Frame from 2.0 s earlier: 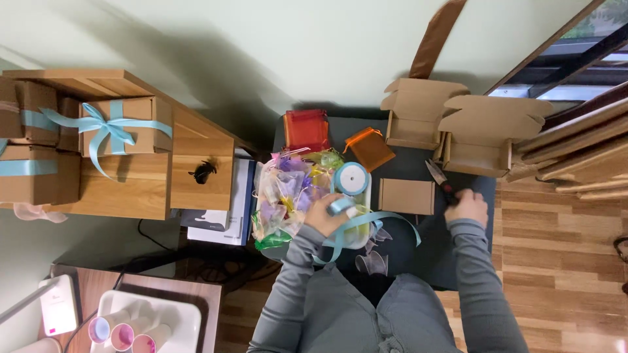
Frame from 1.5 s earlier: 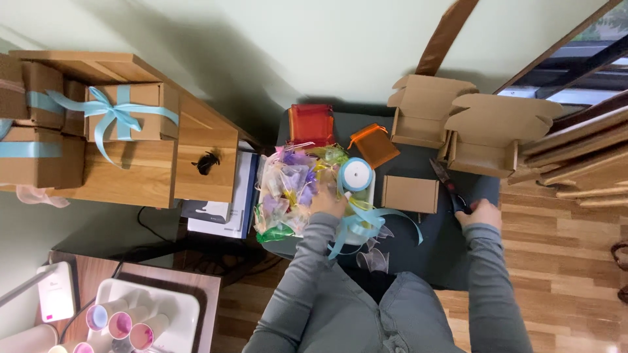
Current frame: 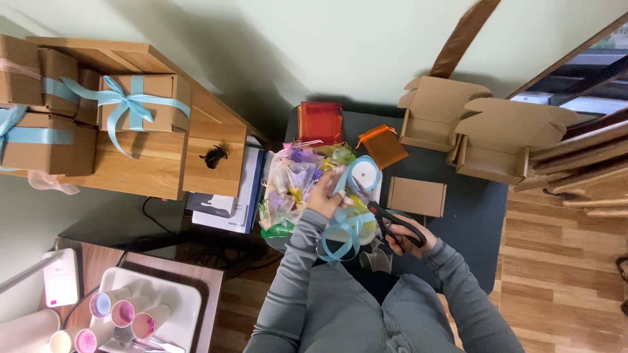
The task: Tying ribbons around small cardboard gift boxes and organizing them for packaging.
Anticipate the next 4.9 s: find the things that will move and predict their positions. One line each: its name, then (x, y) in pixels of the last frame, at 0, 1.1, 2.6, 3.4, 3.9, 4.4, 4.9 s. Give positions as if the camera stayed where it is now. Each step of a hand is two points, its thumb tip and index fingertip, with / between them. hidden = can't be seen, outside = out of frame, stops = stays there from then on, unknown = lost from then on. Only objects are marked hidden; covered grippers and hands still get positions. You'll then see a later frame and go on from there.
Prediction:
black-handled scissors: (387, 218) (379, 214) (380, 201) (373, 198) (374, 194) (373, 190) (434, 200)
left hand: (342, 194)/(339, 172) (345, 196)/(322, 156) (348, 181)/(352, 178) (345, 176)/(348, 174) (349, 178)/(353, 178) (352, 181)/(356, 180) (333, 166)/(331, 153)
right hand: (394, 225)/(384, 223) (385, 224)/(380, 221) (392, 209)/(380, 208) (380, 205)/(371, 211) (388, 194)/(368, 204) (384, 191)/(368, 200) (435, 217)/(435, 217)

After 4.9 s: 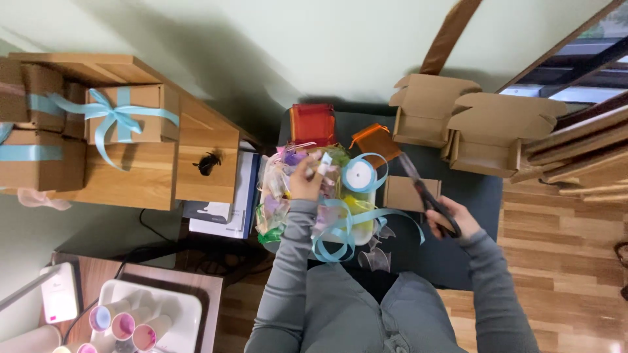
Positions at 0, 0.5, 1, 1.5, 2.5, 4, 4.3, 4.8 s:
black-handled scissors: (426, 195) (464, 201) (481, 199) stops
small closed cardboard box: (410, 194) (410, 194) (410, 194) (410, 194) (410, 194) (409, 192) (410, 217) (401, 245)
length of light blue ribbon: (345, 223) (359, 218) (378, 216) (389, 207) (387, 181) (396, 188) (393, 178) (406, 191)
left hand: (324, 167)/(321, 154) (348, 162)/(351, 156) (404, 183)/(408, 177) (395, 193)/(399, 175) (318, 180)/(321, 176) (353, 191)/(349, 178) (351, 196)/(342, 169) (412, 223)/(425, 207)
right hand: (428, 213)/(429, 212) (458, 224)/(471, 212) (409, 209)/(408, 192) (408, 180)/(403, 180) (477, 188)/(471, 192) (411, 213)/(418, 181) (426, 211)/(415, 207) (411, 241)/(402, 233)

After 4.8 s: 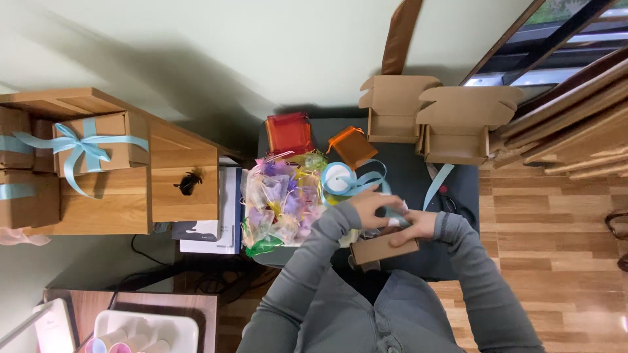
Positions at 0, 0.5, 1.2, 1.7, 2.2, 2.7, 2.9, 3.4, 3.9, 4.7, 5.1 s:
small closed cardboard box: (384, 246) (421, 207) (401, 218) (399, 215) (394, 208) (393, 204) (391, 206) (387, 204) (387, 204) (390, 198) (389, 204)
length of light blue ribbon: (383, 191) (374, 200) (335, 208) (336, 201) (434, 218) (426, 209) (428, 209) (435, 210) (436, 195) (398, 193) (397, 197)
left hand: (392, 223)/(402, 205) (349, 210)/(350, 206) (280, 187)/(273, 180) (283, 181)/(275, 172) (384, 220)/(379, 192) (378, 224)/(374, 183) (379, 220)/(372, 183) (364, 200)/(368, 190) (355, 196)/(367, 186) (388, 225)/(385, 184) (381, 226)/(386, 186)
right hand: (393, 241)/(385, 233) (448, 198)/(434, 221) (417, 200)/(418, 221) (421, 197)/(420, 195) (423, 198)/(420, 188) (437, 208)/(436, 207) (442, 208)/(437, 199) (448, 212)/(430, 195) (474, 186)/(467, 181) (423, 198)/(420, 186) (417, 198)/(418, 195)

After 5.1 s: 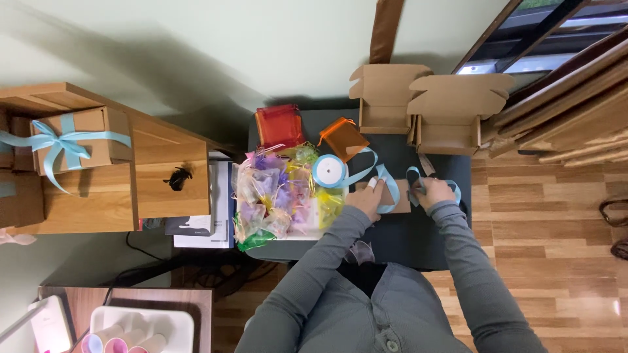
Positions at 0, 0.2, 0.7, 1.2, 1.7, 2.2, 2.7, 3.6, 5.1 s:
length of light blue ribbon: (392, 189) (392, 189) (423, 188) (417, 191) (397, 166) (400, 183) (394, 187) (394, 176) (389, 180)
left hand: (377, 218)/(381, 178) (381, 213)/(379, 176) (345, 164)/(349, 150) (355, 152)/(360, 139) (412, 170)/(423, 154) (373, 174)/(375, 164) (379, 199)/(384, 184) (366, 177)/(368, 164) (382, 184)/(377, 170)
right hand: (413, 190)/(414, 186) (415, 191)/(417, 184) (443, 169)/(439, 177) (451, 156)/(437, 166) (369, 208)/(363, 179) (394, 168)/(386, 191) (392, 169)/(382, 191) (398, 164)/(383, 172) (395, 169)/(386, 176)

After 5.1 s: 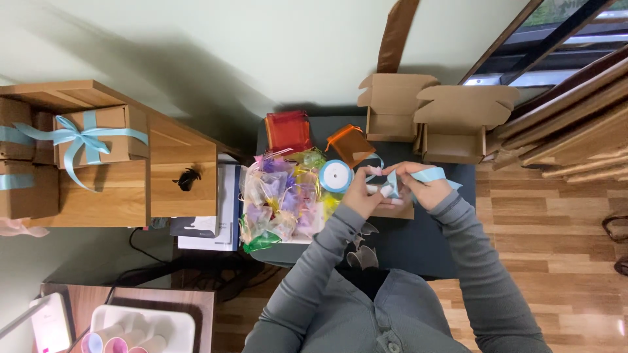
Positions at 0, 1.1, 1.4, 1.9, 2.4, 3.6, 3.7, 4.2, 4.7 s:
length of light blue ribbon: (394, 184) (406, 189) (404, 194) (405, 195) (405, 199) (389, 198) (388, 198) (389, 199) (384, 199)
left hand: (387, 188)/(383, 174) (381, 187)/(387, 175) (381, 186)/(381, 184) (387, 197)/(382, 190) (377, 171)/(383, 172) (339, 182)/(326, 165) (342, 181)/(315, 161) (363, 190)/(366, 184) (354, 190)/(351, 189)
right hand: (401, 174)/(392, 180) (407, 195)/(401, 199) (398, 198)/(396, 194) (400, 194)/(395, 190) (397, 197)/(388, 196) (442, 201)/(448, 189) (447, 198)/(459, 183) (410, 209)/(414, 194) (416, 200)/(418, 201)

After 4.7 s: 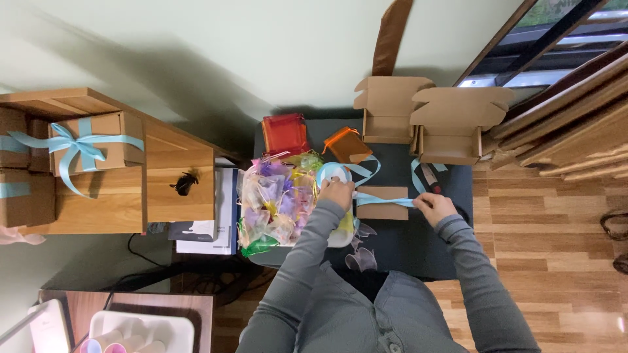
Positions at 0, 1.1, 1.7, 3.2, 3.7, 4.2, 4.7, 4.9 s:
left hand: (352, 192)/(349, 191) (382, 158)/(385, 160) (383, 171)/(388, 160) (386, 174)/(394, 166) (375, 193)/(387, 186) (379, 201)/(382, 190) (382, 202)/(384, 189) (382, 205)/(386, 192)
right hand: (414, 201)/(417, 202) (418, 206)/(418, 212) (385, 229)/(383, 233) (405, 214)/(408, 203) (408, 207)/(406, 204) (414, 212)/(414, 196) (414, 202)/(402, 186) (413, 188)/(404, 183)

